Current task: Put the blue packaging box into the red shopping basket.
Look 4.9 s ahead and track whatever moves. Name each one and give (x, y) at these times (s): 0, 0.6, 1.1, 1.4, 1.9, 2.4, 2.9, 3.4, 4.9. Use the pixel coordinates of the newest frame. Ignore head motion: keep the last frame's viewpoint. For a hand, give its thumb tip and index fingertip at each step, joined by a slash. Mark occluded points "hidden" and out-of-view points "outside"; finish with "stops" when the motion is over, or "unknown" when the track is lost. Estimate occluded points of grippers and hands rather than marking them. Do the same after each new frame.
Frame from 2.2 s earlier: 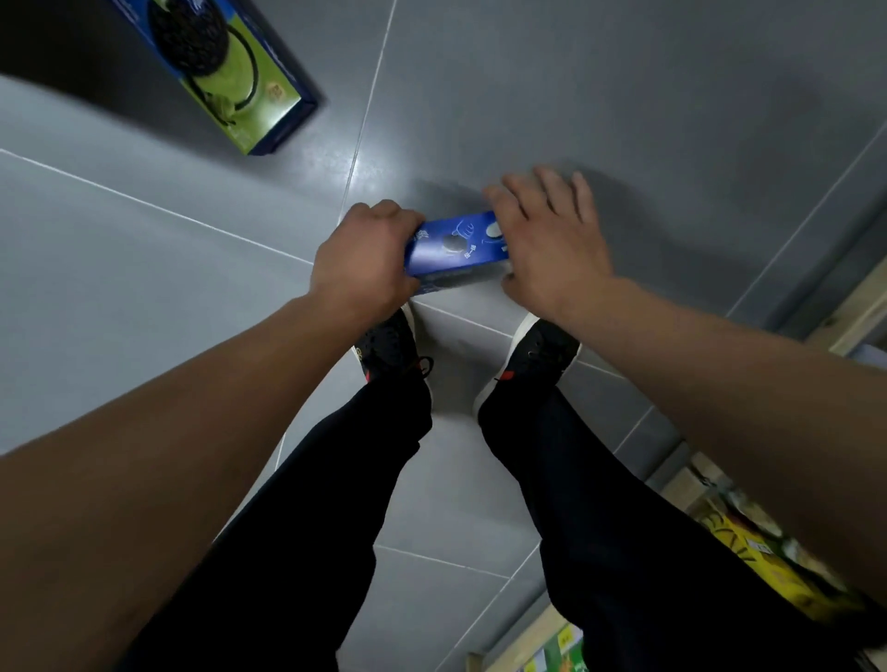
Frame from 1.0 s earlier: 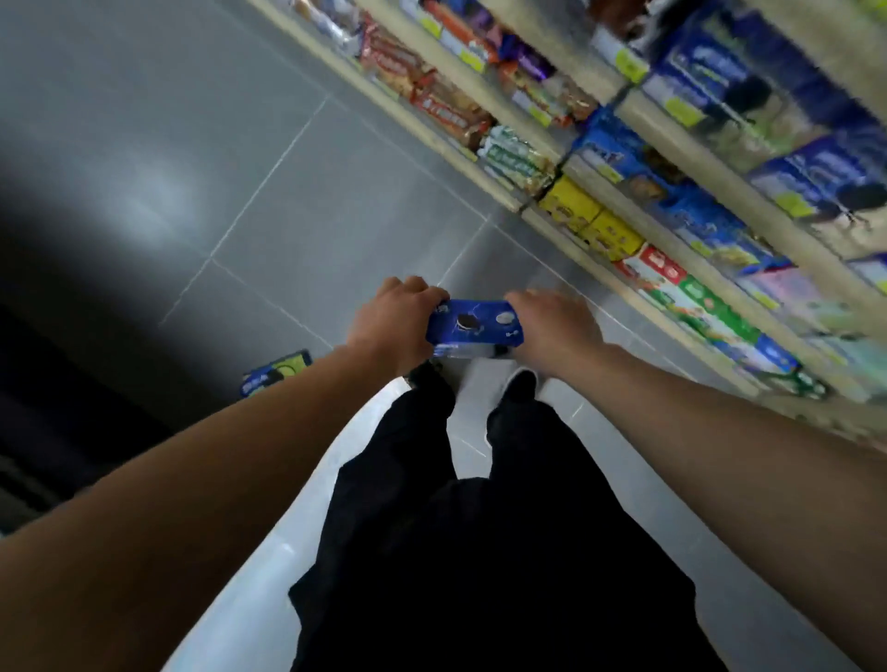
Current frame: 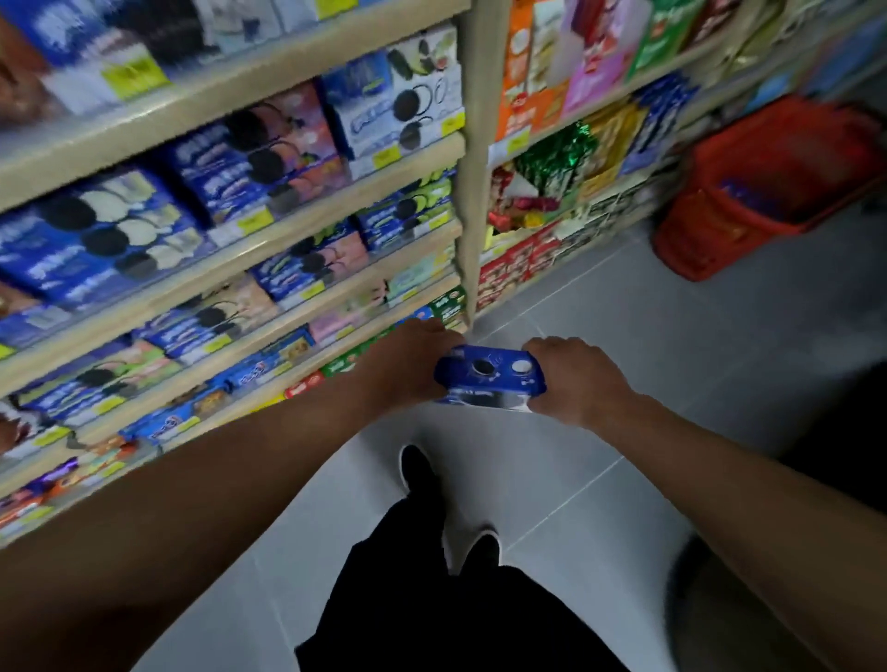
blue and white Oreo box: (488, 376) (641, 208) (749, 165) (867, 123) (883, 98) (873, 90) (816, 151) (759, 199) (763, 185)
left hand: (446, 387)/(456, 360) (594, 210)/(620, 182) (706, 163)/(733, 143) (865, 99)/(849, 111) (843, 93)/(857, 89) (844, 79)/(859, 76) (800, 138)/(806, 136) (749, 184)/(752, 182) outside
right hand: (532, 398)/(530, 366) (676, 235)/(682, 209) (782, 192)/(787, 173) (885, 156)/outside outside outside (832, 154)/(835, 152) (771, 204)/(770, 202) outside

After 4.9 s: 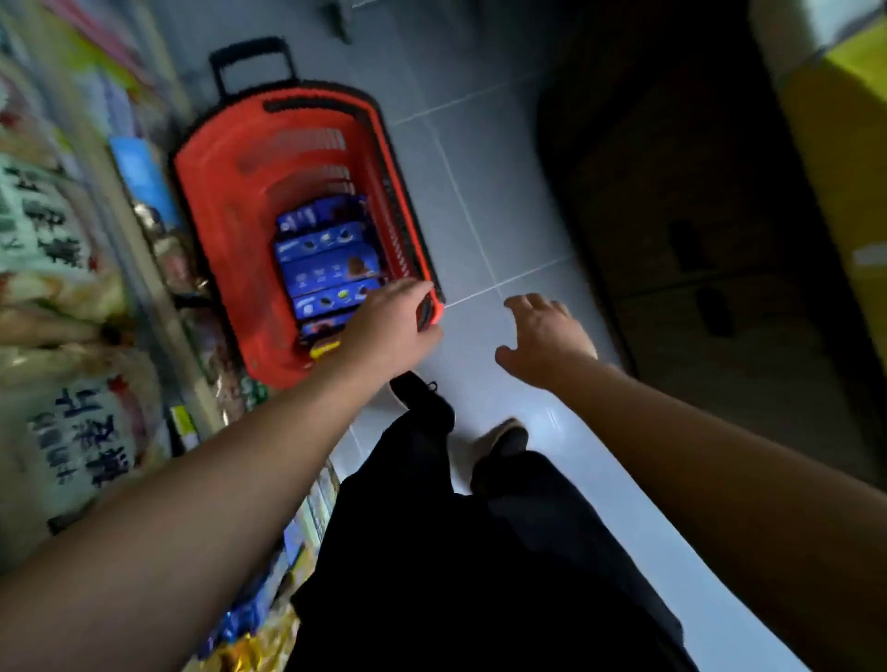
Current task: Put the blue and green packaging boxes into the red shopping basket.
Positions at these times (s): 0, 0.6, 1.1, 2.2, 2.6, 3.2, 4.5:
left hand: (438, 325)/(428, 298) (684, 595)/(708, 535) outside outside outside outside outside
right hand: (496, 347)/(505, 297) (709, 665)/(747, 632) outside outside outside outside outside

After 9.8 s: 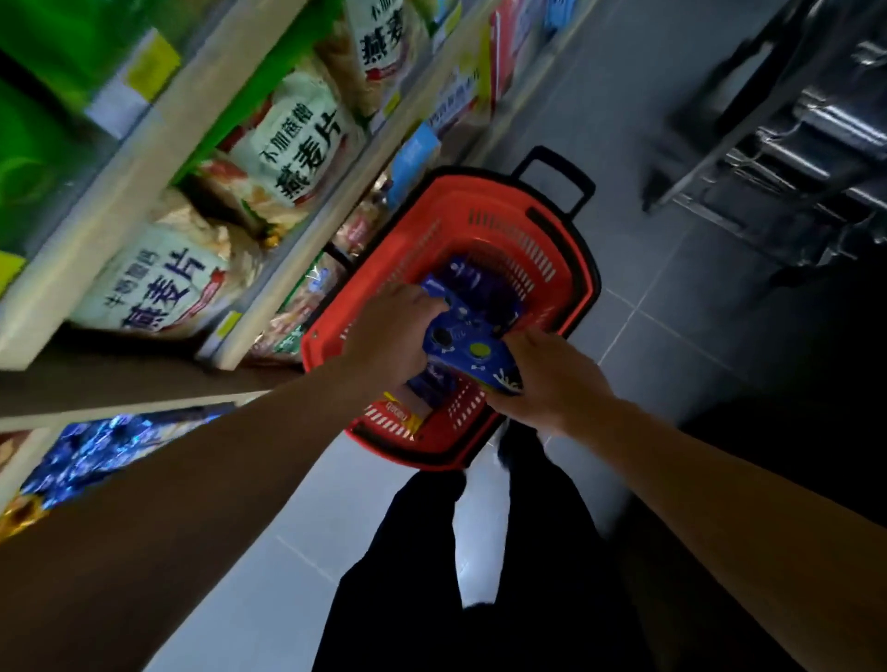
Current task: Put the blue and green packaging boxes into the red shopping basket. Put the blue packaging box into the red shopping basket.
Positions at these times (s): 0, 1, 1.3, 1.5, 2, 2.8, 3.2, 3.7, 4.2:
blue and green Oreo box: (473, 352) (473, 297) (474, 297) (466, 286) (460, 299) (460, 299) (460, 299) hidden hidden
left hand: (418, 352)/(443, 302) (456, 283)/(465, 265) (460, 294)/(460, 273) (462, 293)/(455, 278) (429, 357)/(417, 323) outside/(464, 665) outside outside outside
right hand: (485, 397)/(503, 348) (476, 319)/(485, 303) (479, 314)/(485, 299) (481, 314)/(489, 295) (462, 370)/(479, 338) outside outside outside outside

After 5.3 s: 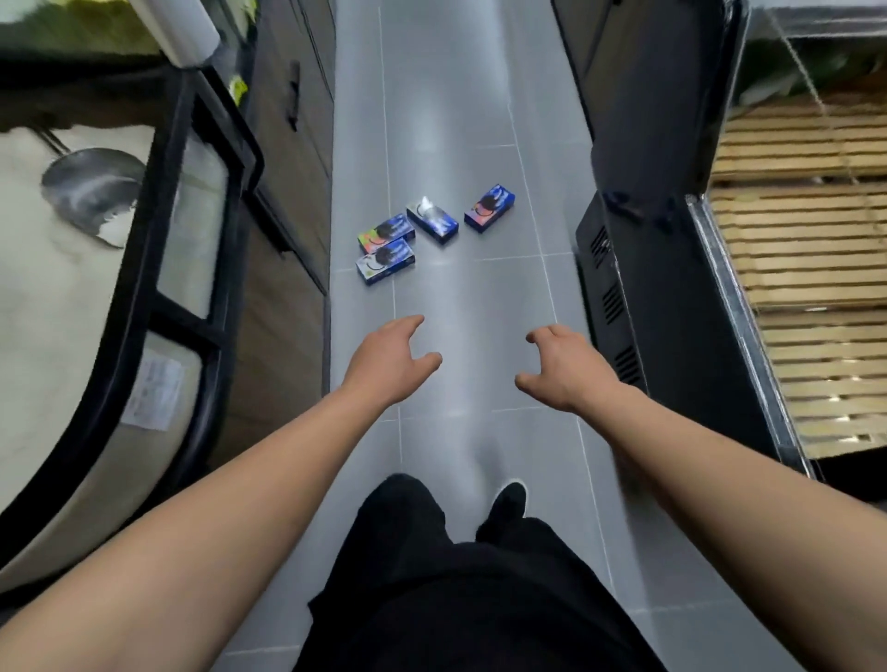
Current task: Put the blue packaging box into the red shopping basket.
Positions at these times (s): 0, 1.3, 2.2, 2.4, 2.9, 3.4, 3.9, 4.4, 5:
blue and white coconut Oreo box: (385, 260) (385, 260) (384, 261) (385, 263) (408, 203) (426, 122) (408, 139) (400, 324) outside
left hand: (435, 353)/(418, 313) (393, 134)/(376, 135) (370, 259)/(359, 267) (371, 262)/(366, 269) (385, 205)/(378, 208) (404, 116)/(407, 128) (412, 119)/(375, 139) (428, 338)/(386, 348) outside
right hand: (522, 375)/(533, 336) (430, 139)/(430, 137) (400, 253)/(407, 247) (398, 254)/(406, 252) (424, 188)/(429, 189) (455, 113)/(429, 100) (429, 106)/(401, 111) (412, 283)/(376, 303) (304, 648)/outside

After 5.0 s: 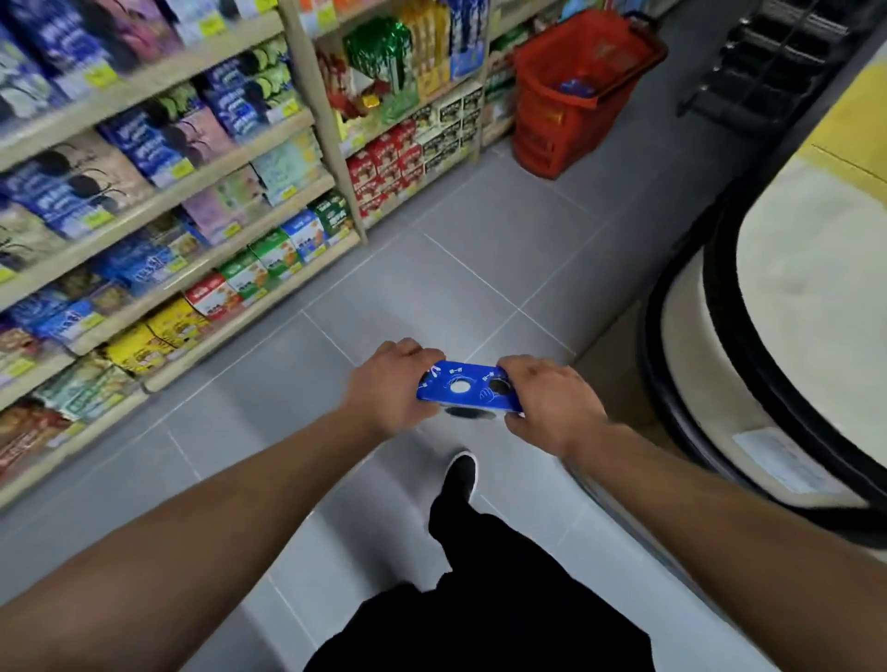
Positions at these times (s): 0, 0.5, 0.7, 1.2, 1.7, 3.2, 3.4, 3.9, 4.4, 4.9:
blue and white coconut Oreo box: (470, 388) (444, 195) (453, 133) (516, 37) outside (598, 64) (592, 83) (591, 68) stops
left hand: (435, 401)/(443, 365) (421, 202)/(419, 174) (432, 140)/(430, 113) (492, 38)/(501, 32) outside (582, 63)/(591, 57) (580, 80)/(586, 74) (586, 67)/(584, 65) outside (626, 9)/(642, 16)
right hand: (508, 412)/(501, 377) (470, 212)/(466, 188) (474, 149)/(473, 129) (534, 52)/(533, 41) outside (602, 72)/(611, 64) (593, 90)/(602, 86) (595, 75)/(602, 78) outside/(624, 6) (626, 25)/(646, 39)

